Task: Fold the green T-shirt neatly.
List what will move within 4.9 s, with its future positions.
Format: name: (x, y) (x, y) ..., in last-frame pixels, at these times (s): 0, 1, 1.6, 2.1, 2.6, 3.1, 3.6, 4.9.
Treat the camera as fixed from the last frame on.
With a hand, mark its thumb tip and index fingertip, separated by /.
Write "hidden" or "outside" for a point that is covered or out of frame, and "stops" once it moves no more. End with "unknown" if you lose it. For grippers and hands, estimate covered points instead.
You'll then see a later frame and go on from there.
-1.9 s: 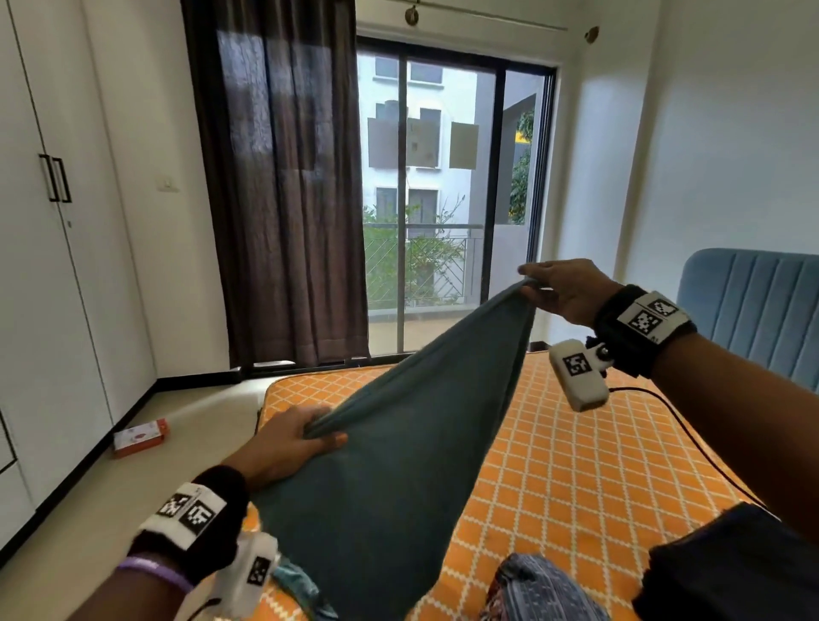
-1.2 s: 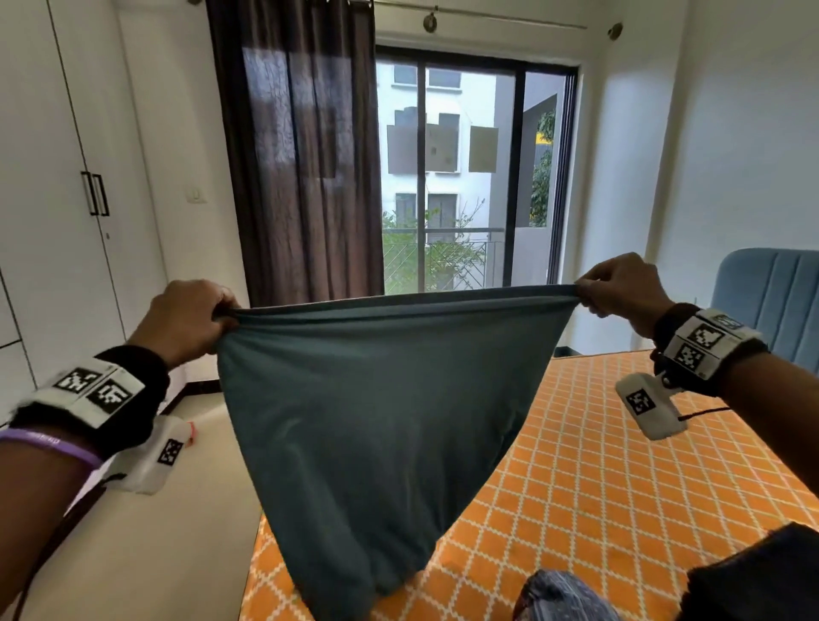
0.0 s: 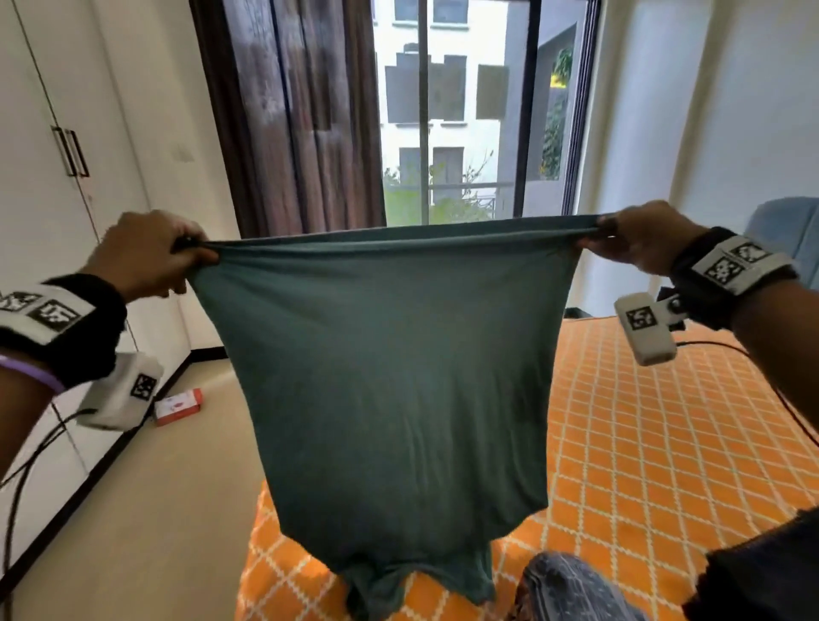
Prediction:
green T-shirt: (397, 391) (381, 404) (409, 472) (396, 568) (398, 594) (390, 600) (376, 619) (405, 482)
left hand: (216, 257)/(208, 265) (179, 259)/(187, 270) (157, 380)/(196, 401) (304, 441)/(299, 471) (390, 477)/(399, 495) (383, 487)/(390, 492) (337, 466)/(391, 495) (330, 415)/(355, 418)
right hand: (600, 225)/(594, 224) (602, 249)/(589, 250) (641, 367)/(618, 366) (473, 429)/(468, 431) (408, 472)/(407, 484) (392, 488)/(405, 467) (390, 508)/(394, 485) (497, 367)/(494, 351)

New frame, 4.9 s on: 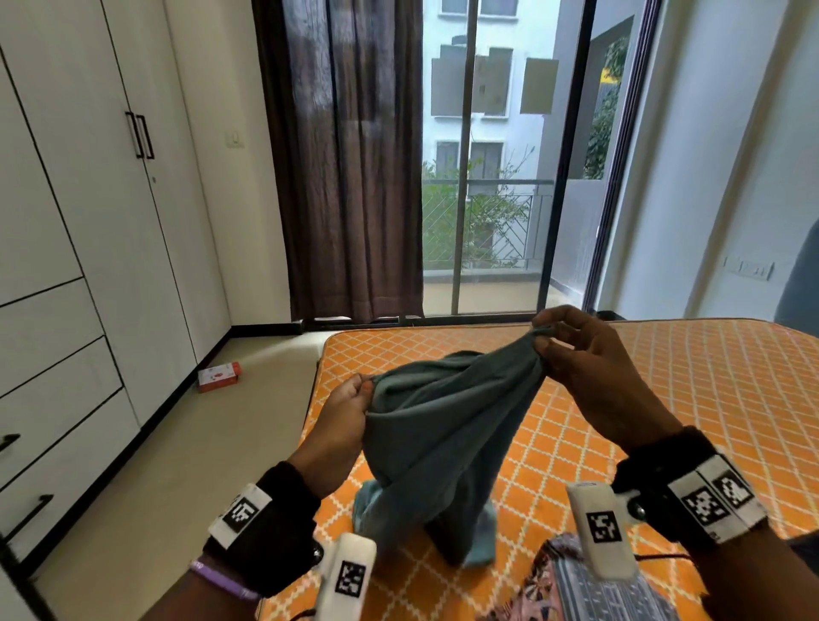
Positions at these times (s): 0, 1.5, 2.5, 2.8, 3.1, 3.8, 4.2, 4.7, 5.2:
green T-shirt: (442, 442) (478, 506) (474, 484) (465, 483) (461, 491) (467, 504) (476, 507) (460, 520) (462, 527)
left hand: (375, 377)/(397, 383) (468, 424)/(476, 415) (405, 429)/(397, 436) (380, 407)/(392, 402) (382, 403)/(386, 401) (403, 455)/(405, 451) (440, 459)/(450, 456) (407, 459)/(419, 464) (424, 465)/(437, 463)
right hand: (534, 344)/(533, 328) (493, 380)/(493, 362) (519, 347)/(519, 333) (511, 353)/(510, 344) (518, 368)/(514, 360) (507, 377)/(500, 372) (514, 380)/(511, 378) (526, 412)/(533, 416) (514, 431)/(523, 440)

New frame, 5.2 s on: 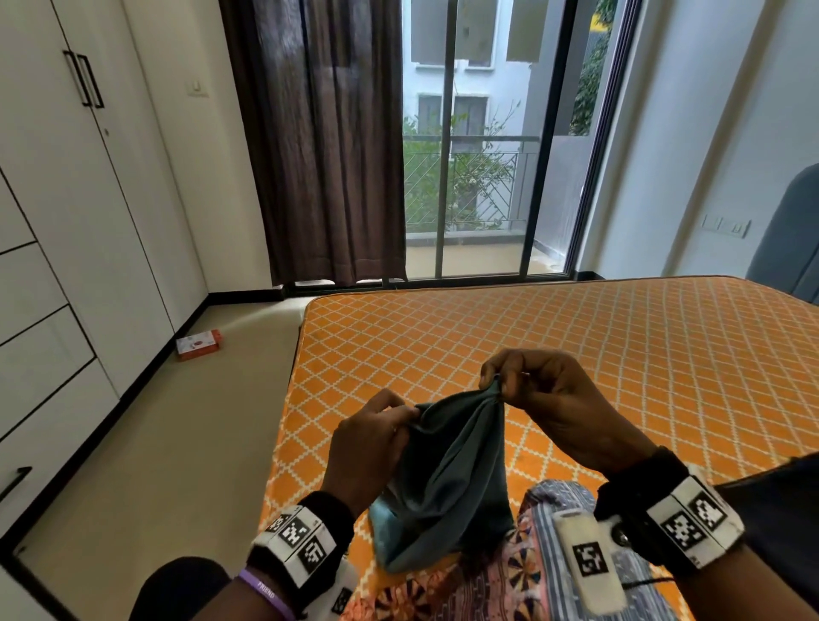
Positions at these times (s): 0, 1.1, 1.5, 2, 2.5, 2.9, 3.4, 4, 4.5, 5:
green T-shirt: (445, 480) (432, 433) (419, 391) (398, 203) (393, 353) (382, 214) (397, 323) (404, 430) (411, 437) (411, 437)
left hand: (408, 423)/(421, 420) (332, 365)/(331, 363) (308, 262)/(341, 265) outside (302, 147)/(303, 170) (284, 50)/(303, 51) (329, 330)/(339, 337) (330, 480)/(335, 477) (375, 498)/(351, 472) (411, 471)/(391, 426)
right hand: (498, 385)/(506, 394) (524, 324)/(518, 308) (529, 283)/(516, 269) outside (492, 167)/(475, 164) (456, 47)/(462, 47) (477, 329)/(467, 329) (418, 462)/(416, 466) (417, 454)/(439, 456) (434, 364)/(439, 353)

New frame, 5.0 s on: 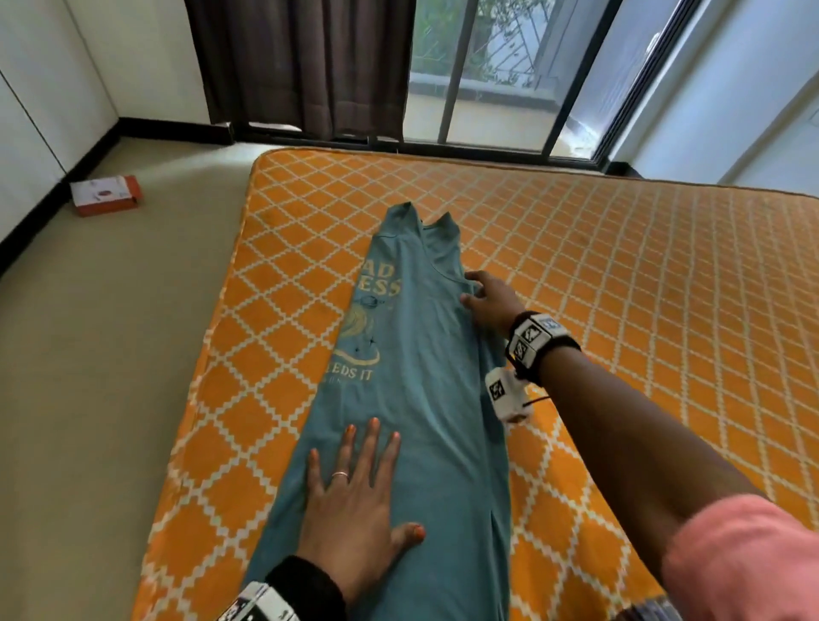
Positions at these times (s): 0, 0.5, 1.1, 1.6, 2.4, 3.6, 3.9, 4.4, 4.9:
green T-shirt: (409, 391) (406, 404) (420, 422) (422, 414) (413, 438) outside outside (467, 501) (463, 507)
left hand: (424, 515)/(393, 422) outside/(456, 586) (525, 599)/(505, 599) (455, 549)/(428, 496) (301, 586)/(254, 588) unknown
right hand: (460, 297)/(467, 278) (460, 271)/(476, 276) (485, 272)/(498, 272) (464, 335)/(472, 307) (453, 450)/(494, 413) unknown

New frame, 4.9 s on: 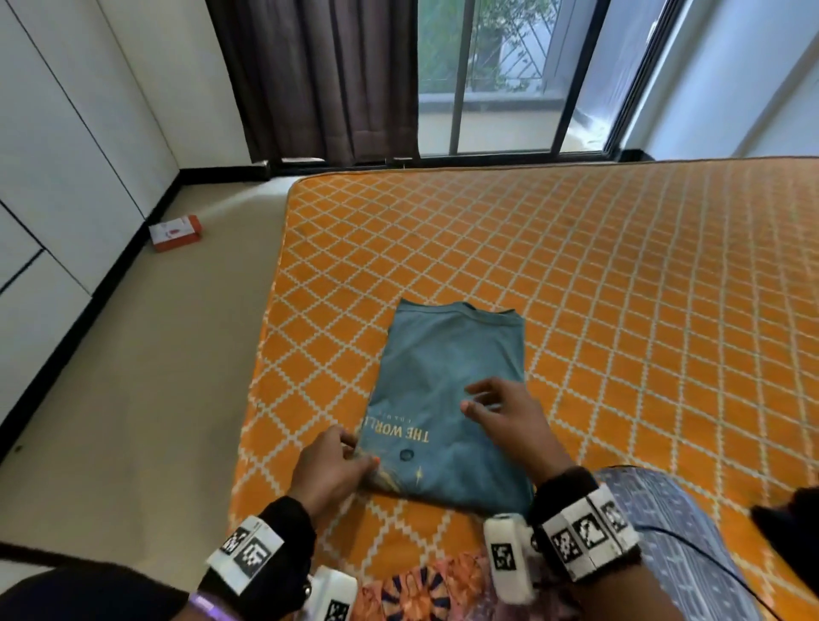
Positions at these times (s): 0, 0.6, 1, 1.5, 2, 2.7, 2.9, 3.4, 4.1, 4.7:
green T-shirt: (445, 403) (427, 373) (282, 372) (343, 329) (395, 386) (395, 384) (398, 386) (408, 387) (398, 378) (398, 382)
left hand: (377, 456)/(361, 449) (337, 367)/(358, 387) (130, 286)/(176, 271) (98, 324)/(153, 294) (321, 356)/(313, 352) (321, 326)/(319, 330) (333, 350)/(316, 342) (332, 332)/(327, 340) (314, 345)/(319, 334) (311, 353)/(301, 347)
right hand: (460, 405)/(466, 395) (417, 447)/(398, 400) (262, 282)/(260, 301) (436, 287)/(419, 295) (460, 405)/(466, 377) (432, 369)/(445, 374) (456, 335)/(456, 326) (483, 315)/(479, 316) (417, 407)/(409, 389) (438, 434)/(436, 427)

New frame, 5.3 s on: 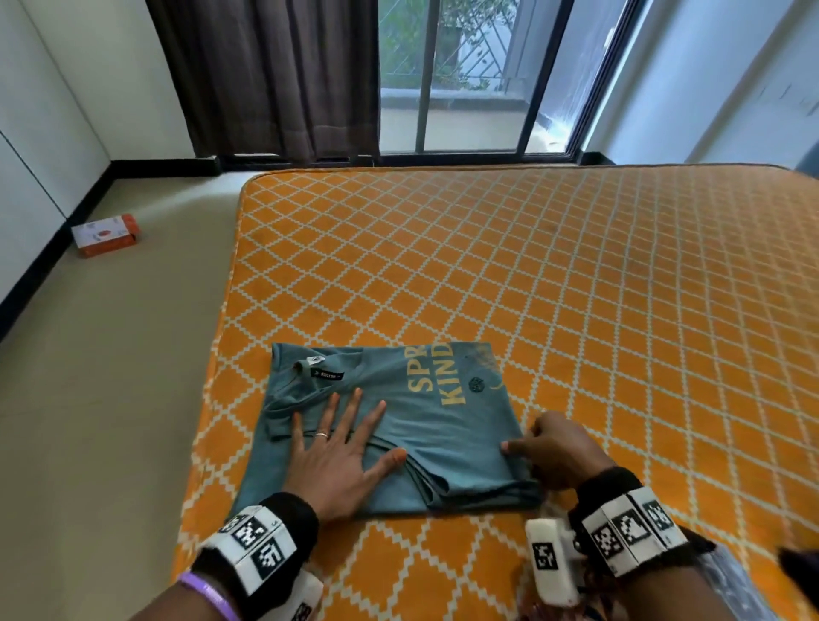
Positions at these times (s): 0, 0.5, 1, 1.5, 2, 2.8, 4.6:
green T-shirt: (390, 426) (390, 433) (398, 427) (388, 433) (390, 433) (385, 431) (405, 447)
left hand: (402, 454)/(383, 398) (476, 542)/(450, 468) (418, 434)/(398, 377) (492, 517)/(474, 441) (464, 478)/(448, 481) (474, 476)/(444, 421) (424, 447)/(426, 442)
right hand: (501, 443)/(522, 448) (498, 437)/(502, 436) (509, 475)/(523, 441) (516, 480)/(543, 476) (548, 499)/(556, 492) (478, 417)/(485, 409) (494, 455)/(462, 450)

